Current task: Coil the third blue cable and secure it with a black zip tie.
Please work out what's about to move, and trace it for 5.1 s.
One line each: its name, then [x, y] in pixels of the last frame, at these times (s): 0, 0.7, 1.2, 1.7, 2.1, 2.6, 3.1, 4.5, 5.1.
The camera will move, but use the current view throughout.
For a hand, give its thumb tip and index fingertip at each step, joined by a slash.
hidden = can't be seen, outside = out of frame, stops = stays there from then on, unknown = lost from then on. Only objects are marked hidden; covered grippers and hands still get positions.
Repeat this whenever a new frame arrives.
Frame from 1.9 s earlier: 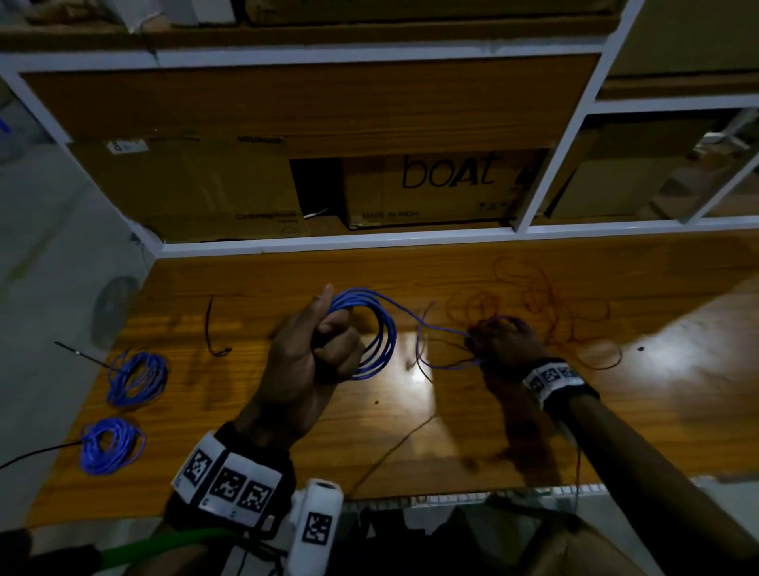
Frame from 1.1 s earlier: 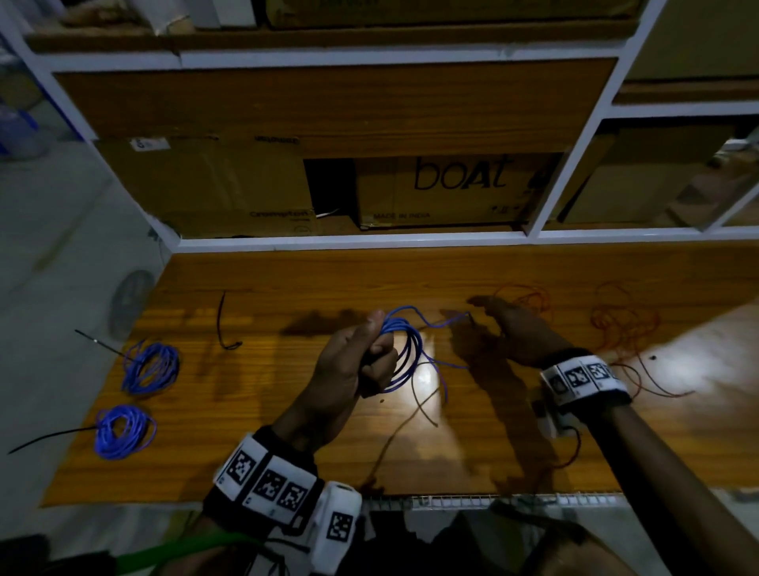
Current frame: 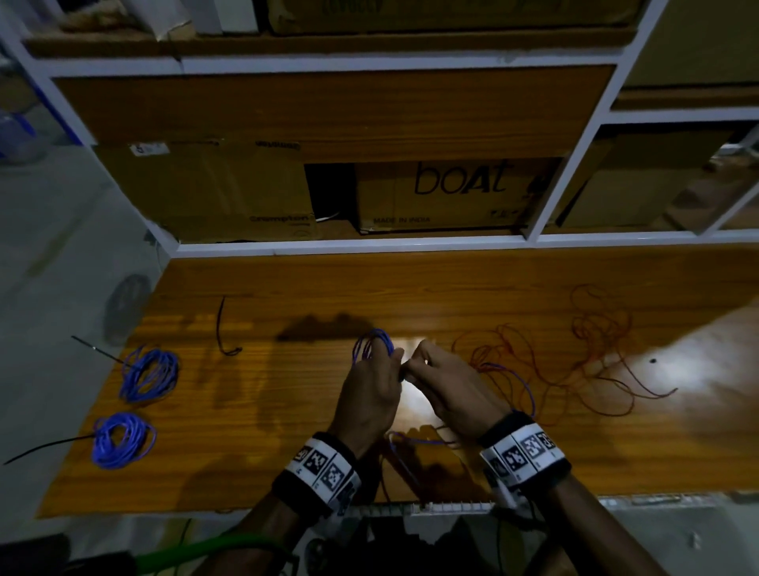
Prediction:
blue cable: [375, 346] [389, 384] [399, 375] [397, 386] [388, 370] [365, 352] [378, 347] [366, 325] [369, 347]
thin red wire: [567, 354] [567, 354] [575, 317] [584, 302] [586, 308] [524, 303] [539, 340] stops
left hand: [398, 349]/[393, 356] [397, 353]/[383, 378] [410, 348]/[398, 365] [408, 361]/[394, 388] [390, 340]/[377, 370] [353, 321]/[339, 341] [355, 316]/[350, 340] [384, 323]/[392, 326] [388, 353]/[396, 368]
right hand: [408, 376]/[404, 377] [455, 378]/[456, 367] [492, 322]/[494, 318] [530, 307]/[532, 308] [537, 318]/[526, 307] [534, 308]/[529, 301] [457, 293]/[494, 249] [400, 393]/[389, 385] [401, 385]/[402, 384]

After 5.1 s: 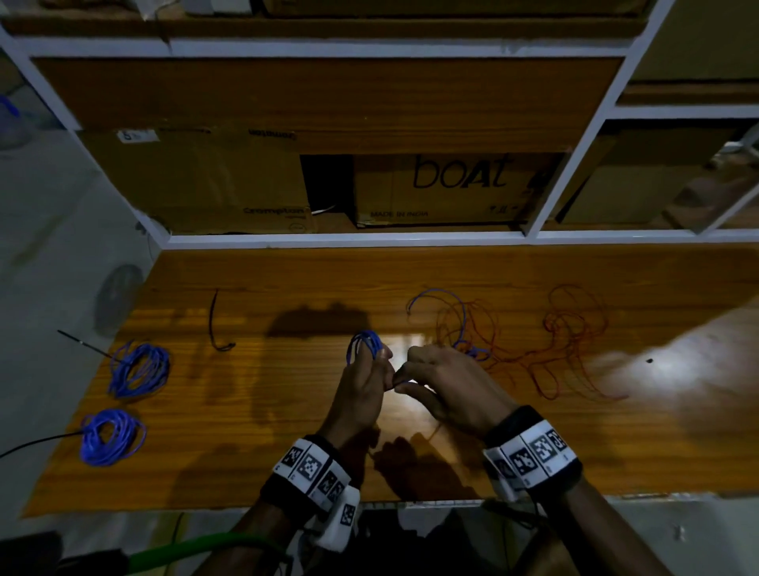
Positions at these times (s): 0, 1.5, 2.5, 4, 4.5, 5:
blue cable: [365, 346] [383, 320] [387, 327] [414, 332] [408, 337] [405, 340]
thin red wire: [536, 344] [536, 344] [536, 344] [526, 323] [522, 323] [513, 318]
left hand: [385, 352]/[392, 367] [369, 298]/[381, 318] [420, 340]/[411, 344] [415, 327]/[404, 359] [415, 338]/[395, 368] [407, 332]/[394, 361]
right hand: [397, 386]/[398, 384] [408, 371]/[400, 374] [418, 366]/[425, 359] [454, 321]/[464, 333] [457, 319]/[465, 306] [453, 323]/[451, 324]

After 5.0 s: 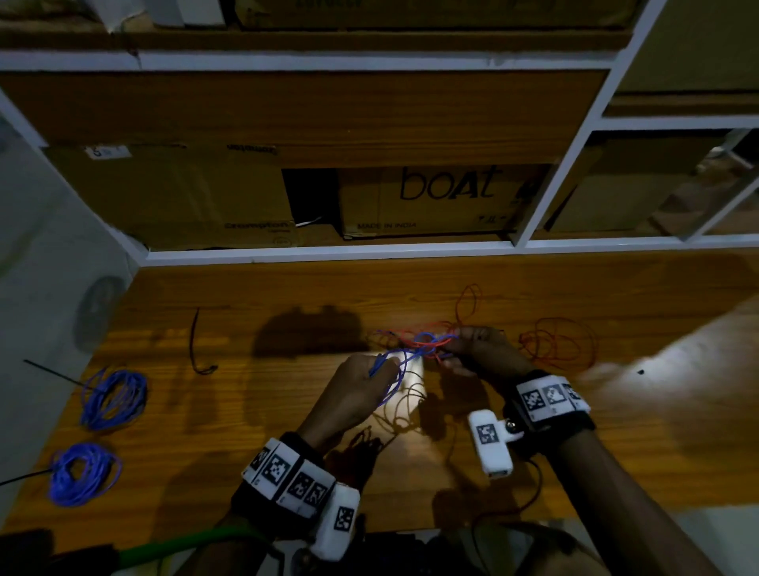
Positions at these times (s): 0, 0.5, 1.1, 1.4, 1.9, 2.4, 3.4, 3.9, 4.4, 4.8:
blue cable: [394, 363] [389, 376] [386, 370] [380, 374] [380, 377] [379, 383] [361, 376] [358, 389] [357, 394] [359, 396]
thin red wire: [504, 336] [495, 339] [492, 343] [502, 345] [505, 346] [497, 343] [479, 348] [495, 353] stops
left hand: [396, 357]/[382, 388] [396, 352]/[390, 382] [387, 362]/[369, 394] [384, 364]/[369, 395] [390, 367]/[373, 400] [399, 393]/[385, 418] [364, 380]/[353, 412] [373, 391]/[364, 417] [379, 405]/[365, 412] [385, 410]/[366, 420]
right hand: [443, 344]/[441, 345] [450, 324]/[448, 327] [444, 355]/[438, 332] [424, 368]/[409, 356] [403, 374]/[411, 384] [420, 357]/[423, 374] [499, 334]/[499, 333] [388, 372]/[370, 364] [386, 380]/[398, 391] [397, 374]/[403, 384]

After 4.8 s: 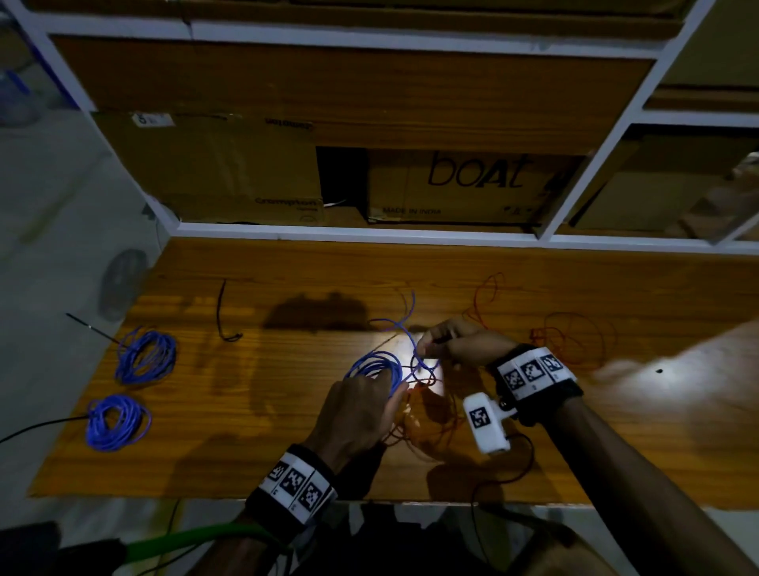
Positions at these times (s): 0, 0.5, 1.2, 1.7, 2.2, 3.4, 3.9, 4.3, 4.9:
blue cable: [381, 368] [390, 351] [394, 329] [407, 343] [396, 350] [379, 360] [392, 363] [390, 360] [395, 345]
thin red wire: [512, 337] [490, 345] [462, 348] [460, 355] [456, 350] [462, 364] [480, 365] [489, 360] [513, 353]
left hand: [407, 382]/[387, 391] [413, 364]/[392, 373] [409, 337]/[388, 351] [424, 355]/[402, 361] [406, 351]/[386, 376] [388, 361]/[371, 387] [408, 368]/[389, 392] [413, 349]/[402, 388] [429, 355]/[412, 352]
right hand: [419, 350]/[424, 361] [446, 336]/[449, 339] [460, 321]/[470, 327] [453, 319]/[452, 330] [476, 315]/[466, 324] [525, 295]/[447, 317] [463, 342]/[462, 351] [453, 340]/[441, 338] [422, 355]/[415, 339]

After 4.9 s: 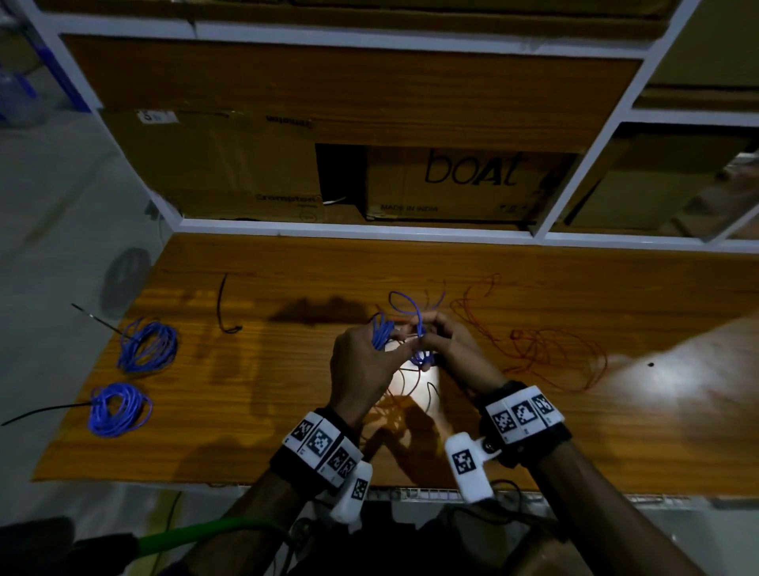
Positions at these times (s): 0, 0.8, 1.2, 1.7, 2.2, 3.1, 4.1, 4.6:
blue cable: [389, 333] [386, 338] [375, 337] [379, 336] [380, 342] [361, 340] [353, 345] [370, 342]
thin red wire: [504, 342] [513, 342] [475, 341] [474, 346] [476, 352] [456, 355] [448, 370] [473, 346]
left hand: [421, 341]/[406, 340] [406, 346]/[395, 359] [385, 339]/[379, 353] [388, 325]/[371, 361] [402, 334]/[383, 360] [374, 326]/[361, 355] [377, 339]/[354, 368] [392, 358]/[382, 358]
right hand: [415, 343]/[409, 328] [418, 339]/[419, 334] [463, 316]/[466, 328] [454, 316]/[448, 316] [433, 338]/[437, 338] [450, 332]/[448, 333] [535, 259]/[503, 262] [438, 335]/[438, 350]

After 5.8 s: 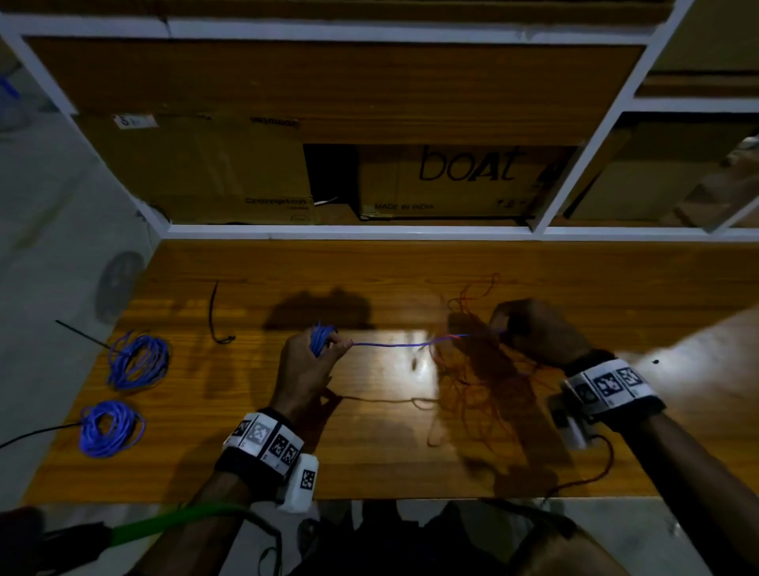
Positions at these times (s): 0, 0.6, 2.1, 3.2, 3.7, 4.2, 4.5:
blue cable: [325, 340] [305, 346] [360, 368] [368, 359] [328, 343] [361, 352] [374, 368]
thin red wire: [477, 356] [527, 361] stops
left hand: [345, 342]/[338, 349] [327, 345]/[322, 355] [375, 360]/[358, 387] [335, 329]/[349, 360] [306, 309]/[329, 314] [376, 350]/[372, 382] [394, 373]/[372, 400]
right hand: [505, 339]/[497, 335] [546, 307]/[551, 331] [397, 383]/[394, 381] [389, 357]/[387, 364] [380, 431]/[383, 439] [389, 386]/[393, 380] [402, 358]/[418, 352]

